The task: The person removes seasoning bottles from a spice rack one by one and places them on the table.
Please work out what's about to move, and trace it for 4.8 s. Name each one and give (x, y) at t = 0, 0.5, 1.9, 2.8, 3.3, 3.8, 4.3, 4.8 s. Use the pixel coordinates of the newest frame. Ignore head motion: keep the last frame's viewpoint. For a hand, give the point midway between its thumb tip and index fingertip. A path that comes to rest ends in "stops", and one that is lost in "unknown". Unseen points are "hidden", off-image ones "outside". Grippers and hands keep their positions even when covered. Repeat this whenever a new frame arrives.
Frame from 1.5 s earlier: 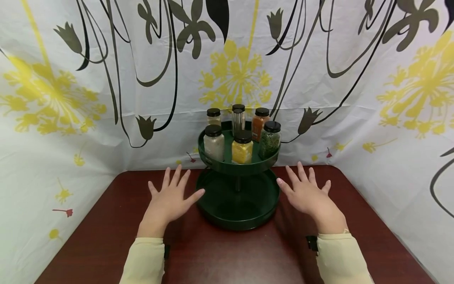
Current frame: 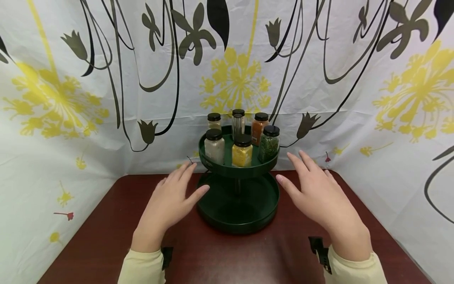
yellow spice jar: (242, 152) (242, 152) (241, 146) (277, 217) (290, 239) (303, 240) (320, 242) (318, 244)
left hand: (206, 175) (213, 173) (218, 168) (215, 168) (214, 164) (213, 161) (215, 158) (209, 152)
right hand: (285, 165) (273, 158) (243, 136) (275, 208) (291, 234) (304, 235) (322, 239) (317, 242)

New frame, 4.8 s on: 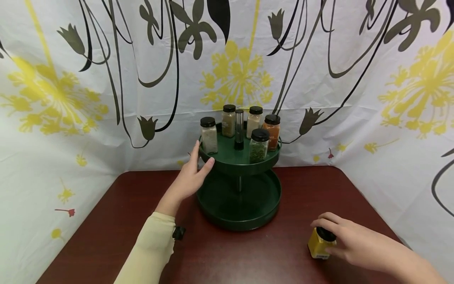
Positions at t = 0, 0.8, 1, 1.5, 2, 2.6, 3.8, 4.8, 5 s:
grayish-white spice jar: (209, 136) (209, 136) (209, 136) (209, 136) (209, 136) (209, 136) (209, 136) (236, 144) (238, 145)
left hand: (210, 149) (211, 152) (214, 154) (221, 164) (217, 159) (216, 162) (222, 170) stops
right hand: (320, 241) (316, 245) (314, 245) (315, 246) (316, 244) (303, 238) (245, 158) (237, 135) (241, 136)

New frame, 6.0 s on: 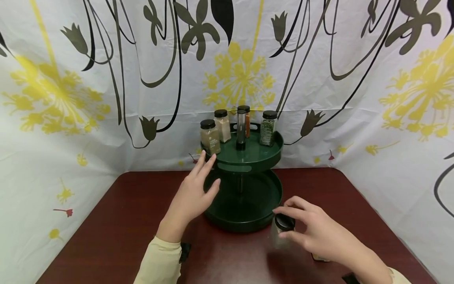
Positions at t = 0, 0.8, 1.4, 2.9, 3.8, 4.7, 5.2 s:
grayish-white spice jar: (282, 231) (299, 242) (300, 243) (299, 246) (297, 255) stops
left hand: (222, 168) (223, 168) (222, 168) (222, 164) (235, 174) (226, 167) (223, 166)
right hand: (279, 225) (297, 237) (299, 239) (293, 237) (288, 240) (279, 233) (250, 170)

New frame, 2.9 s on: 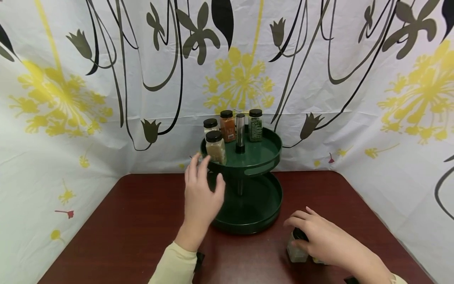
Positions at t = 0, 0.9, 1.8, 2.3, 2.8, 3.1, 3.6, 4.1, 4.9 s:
olive-brown spice jar: (216, 148) (216, 148) (216, 148) (216, 148) (236, 151) (245, 150) (248, 207) (263, 231) (270, 243)
left hand: (221, 165) (234, 176) (226, 168) (222, 168) stops
right hand: (292, 239) (287, 242) (278, 235) (249, 172) (243, 146) (257, 150) (254, 206) (268, 233) (274, 242)

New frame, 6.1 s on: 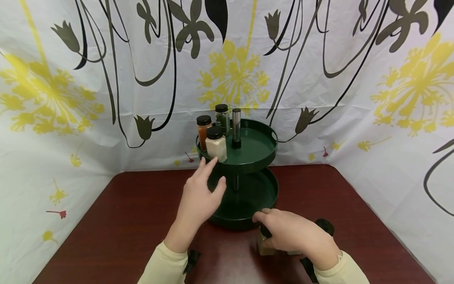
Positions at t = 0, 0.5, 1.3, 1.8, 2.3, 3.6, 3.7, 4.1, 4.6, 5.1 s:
cream spice jar: (216, 144) (216, 144) (216, 144) (216, 144) (228, 146) (230, 145) (231, 144) (238, 142) (240, 173) (243, 190)
left hand: (226, 167) (216, 165) (217, 164) (220, 166) (222, 168) (222, 168) (222, 167) stops
right hand: (263, 238) (260, 227) (248, 164) (239, 149) (229, 142) (230, 137) (231, 135) (240, 135) (243, 168) (244, 186)

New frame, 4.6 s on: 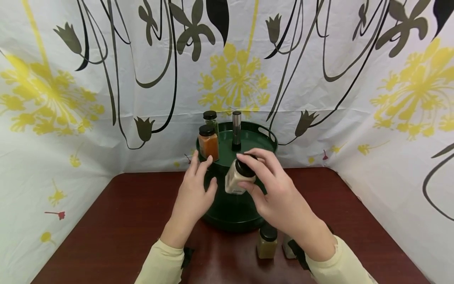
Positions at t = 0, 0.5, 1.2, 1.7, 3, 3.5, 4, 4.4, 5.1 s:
cream spice jar: (240, 176) (243, 193) (242, 222) (240, 239) (242, 243) stops
right hand: (243, 171) (244, 188) (237, 218) (237, 237) (240, 243) stops

